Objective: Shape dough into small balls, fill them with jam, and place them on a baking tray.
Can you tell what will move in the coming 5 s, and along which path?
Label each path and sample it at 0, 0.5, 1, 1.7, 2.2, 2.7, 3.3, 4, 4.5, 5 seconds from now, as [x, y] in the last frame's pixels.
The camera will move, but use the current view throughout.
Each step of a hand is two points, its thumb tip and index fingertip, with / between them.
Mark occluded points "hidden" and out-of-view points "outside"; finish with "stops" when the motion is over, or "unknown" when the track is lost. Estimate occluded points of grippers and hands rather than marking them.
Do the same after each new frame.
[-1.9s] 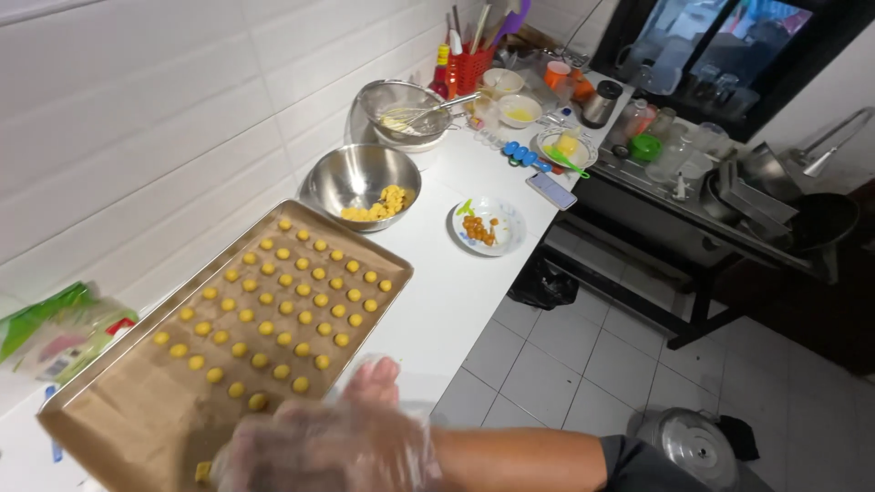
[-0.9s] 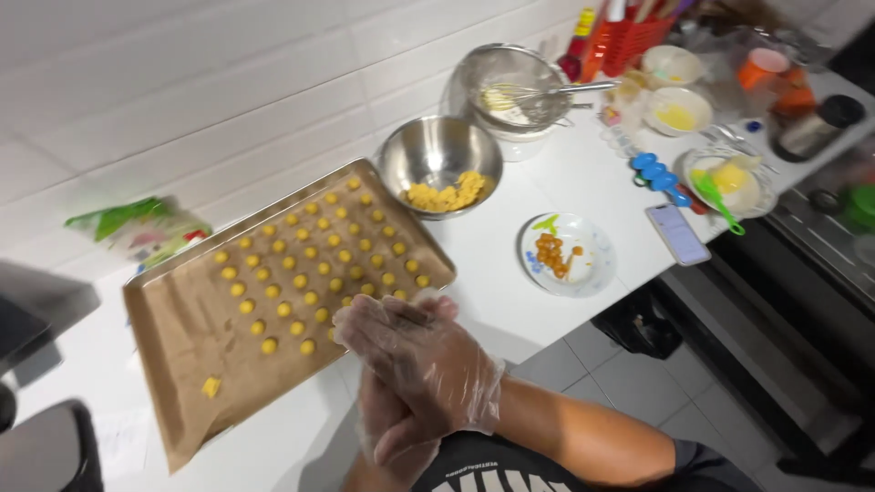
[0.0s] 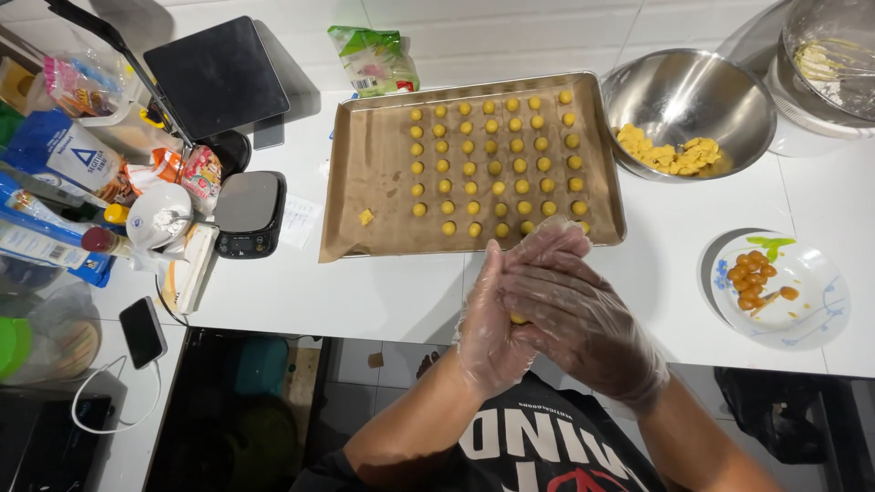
round yellow dough ball: [518, 318] [527, 314] [529, 333] [534, 333] [541, 339] [531, 332] [528, 331] [533, 344] hidden hidden
left hand: [496, 235]/[563, 225] [500, 247]/[558, 216] [531, 281]/[575, 238] [535, 286]/[579, 241] [542, 296]/[583, 246] [528, 278]/[570, 234] [533, 279]/[572, 235] [544, 294]/[583, 244] [487, 395]/[484, 281] [460, 310]/[527, 263]
right hand: [512, 335]/[500, 297] [529, 335]/[541, 298] [547, 326]/[545, 322] [559, 335]/[557, 311] [549, 325]/[551, 320] [546, 341]/[548, 323] [541, 327]/[547, 333] [546, 326]/[547, 324] [576, 330]/[567, 274] [501, 429]/[477, 297]

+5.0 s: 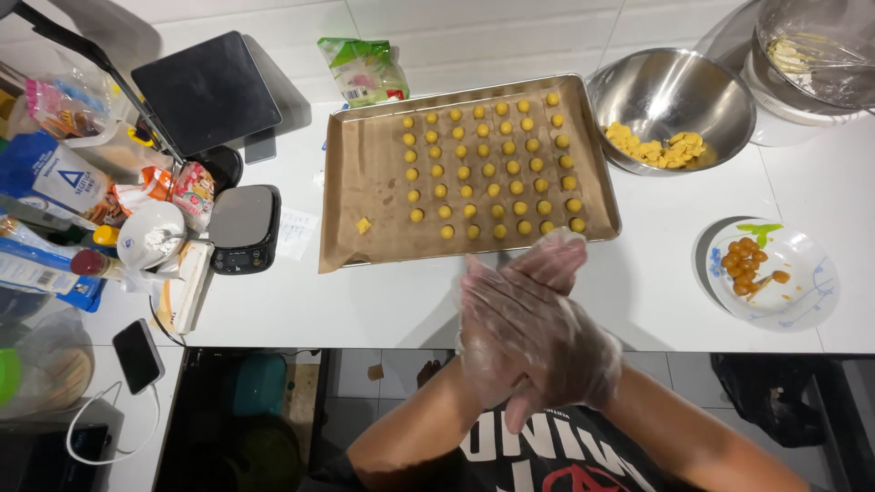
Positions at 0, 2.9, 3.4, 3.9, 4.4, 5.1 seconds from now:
round yellow dough ball: hidden hidden hidden [404, 259] [411, 276] [419, 297]
left hand: [469, 305]/[533, 254] [250, 291]/[323, 258] [285, 278]/[352, 203] [391, 214]/[438, 207] [417, 224]/[462, 219] [401, 252]/[442, 245]
right hand: [521, 419]/[486, 290] [259, 333]/[289, 247] [293, 352]/[312, 241] [482, 257]/[475, 199] [429, 286]/[415, 253] [437, 312]/[410, 288]

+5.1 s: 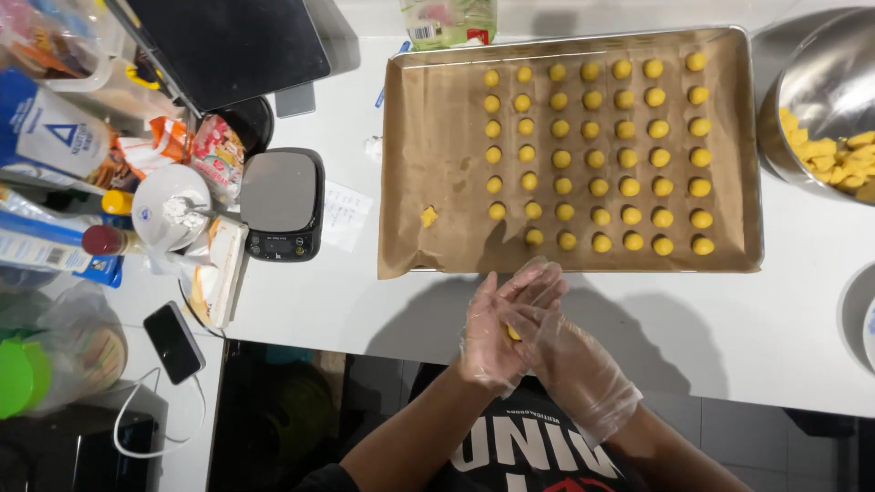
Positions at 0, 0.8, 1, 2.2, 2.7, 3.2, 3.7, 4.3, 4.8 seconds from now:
round yellow dough ball: [514, 331] [494, 255] [502, 232] [504, 239] [503, 240] [502, 235] stops
left hand: [494, 271]/[544, 265] [416, 227]/[466, 234] [385, 215]/[434, 213] [510, 267]/[498, 247] [503, 263]/[503, 242] [487, 274]/[499, 250] [480, 278]/[488, 244] [359, 233]/[333, 202] unknown
right hand: [528, 341]/[497, 309] [498, 277]/[509, 254] [506, 248]/[509, 232] [501, 249]/[509, 236] [509, 249]/[523, 238] [464, 280]/[500, 241] [479, 288]/[518, 239] outside [849, 137]/[831, 143]

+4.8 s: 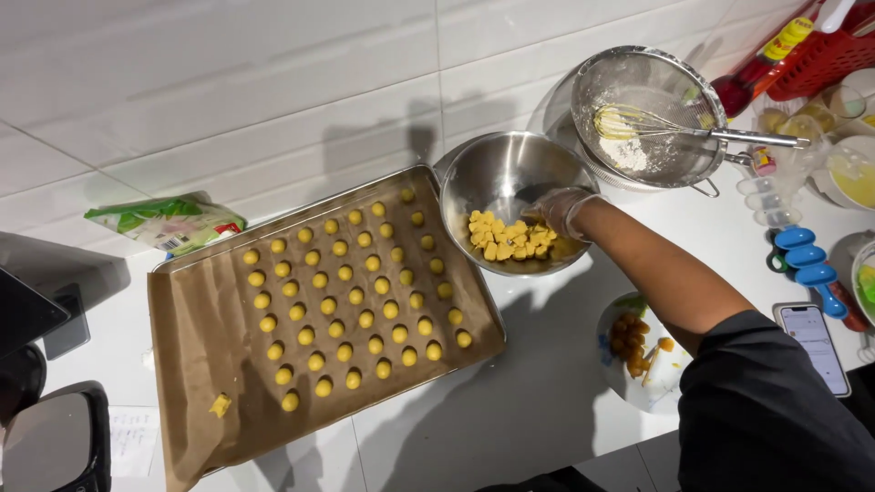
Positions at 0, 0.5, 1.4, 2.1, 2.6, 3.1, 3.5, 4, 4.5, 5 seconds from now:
yellow dough piece: hidden hidden [512, 325] outside outside outside outside outside outside outside
right hand: [542, 216]/[542, 220] [544, 219]/[543, 225] [509, 338]/[494, 322] outside outside outside outside outside outside outside/[458, 476]

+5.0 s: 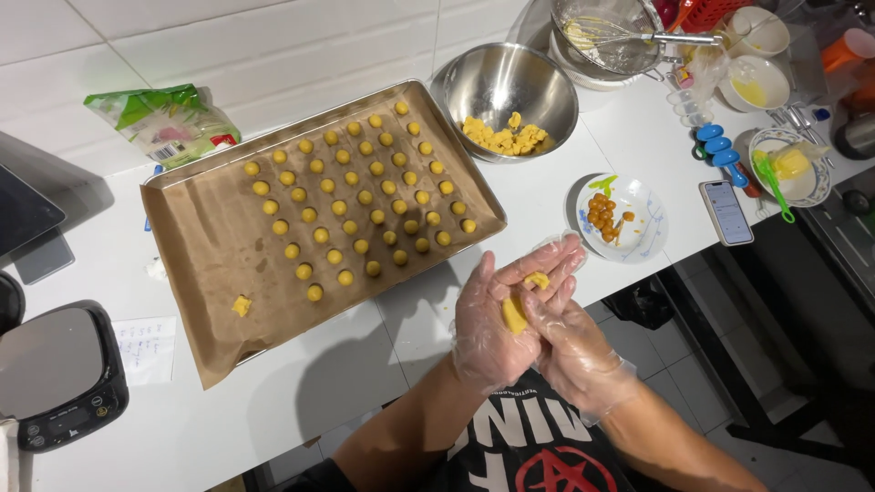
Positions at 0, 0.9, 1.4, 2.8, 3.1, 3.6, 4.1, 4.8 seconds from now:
yellow dough piece: [514, 314] [490, 323] [490, 334] [545, 304] [535, 306] [533, 305] [527, 308] [520, 305]
small yellow dough scrap: [536, 280] [516, 287] [511, 299] [544, 272] [533, 272] [532, 272] [524, 276] [514, 273]
small wooden stick: [619, 227] [619, 227] [619, 227] hidden hidden [639, 245] [621, 247] [610, 249]
left hand: [499, 252]/[566, 243] [457, 264]/[535, 252] [458, 274]/[532, 264] [511, 271]/[537, 248] [502, 273]/[526, 250] [499, 274]/[526, 250] [491, 279]/[515, 255] [484, 277]/[505, 252]
right hand: [521, 302]/[504, 286] [498, 328]/[485, 303] [499, 343]/[480, 320] [612, 240]/[612, 255] [627, 245]/[620, 255] [647, 259]/[636, 257] [630, 256]/[625, 254] [615, 257]/[616, 258]

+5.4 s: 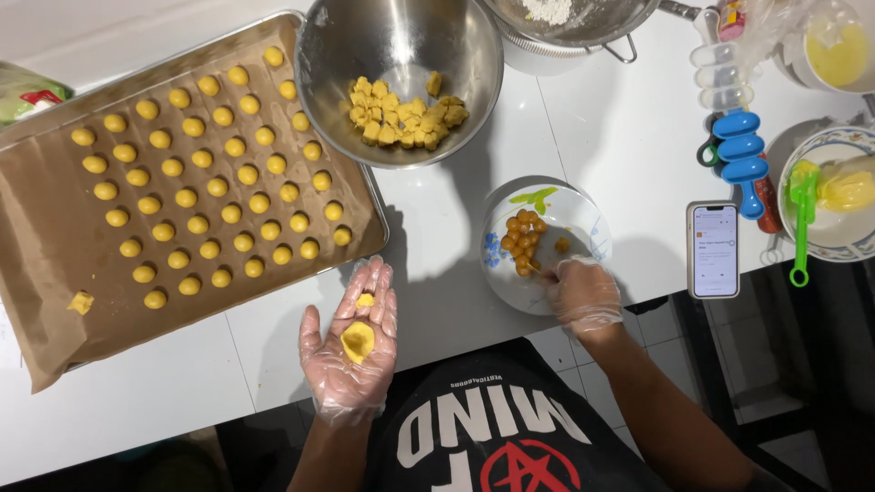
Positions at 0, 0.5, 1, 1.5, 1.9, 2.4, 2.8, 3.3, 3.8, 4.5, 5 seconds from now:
yellow dough piece: [358, 340] [371, 333] [437, 318] [436, 338] [426, 340] [415, 364] [407, 368] [306, 389] [190, 436] [80, 474] [193, 413]
small yellow dough scrap: [365, 299] [381, 293] [457, 270] [461, 291] [446, 292] [443, 316] [417, 338] [383, 367] [145, 458] [84, 463] hidden
small wooden stick: [541, 273] [529, 272] [466, 312] hidden hidden hidden hidden [541, 253] stops
orange jam ball: hidden [516, 266] [449, 311] [439, 336] [427, 338] [417, 363] [409, 366] [306, 388] [188, 431] [77, 469] [193, 408]
left hand: [313, 306]/[364, 269] [330, 297]/[385, 262] [389, 255]/[473, 229] [395, 278]/[483, 244] [376, 280]/[462, 248] [364, 300]/[437, 264] [349, 304]/[422, 271] [245, 328]/[331, 285] [137, 363]/[234, 346] outside/[128, 345] [124, 355]/[188, 294]
right hand: [543, 279]/[547, 279] [543, 283]/[536, 279] [495, 334]/[486, 317] [494, 356]/[450, 342] [494, 340]/[488, 379] [521, 286]/[524, 256] [445, 338]/[427, 328] [395, 376]/[390, 360] [165, 480]/[152, 471] outside/[102, 472] [184, 429]/[191, 408]

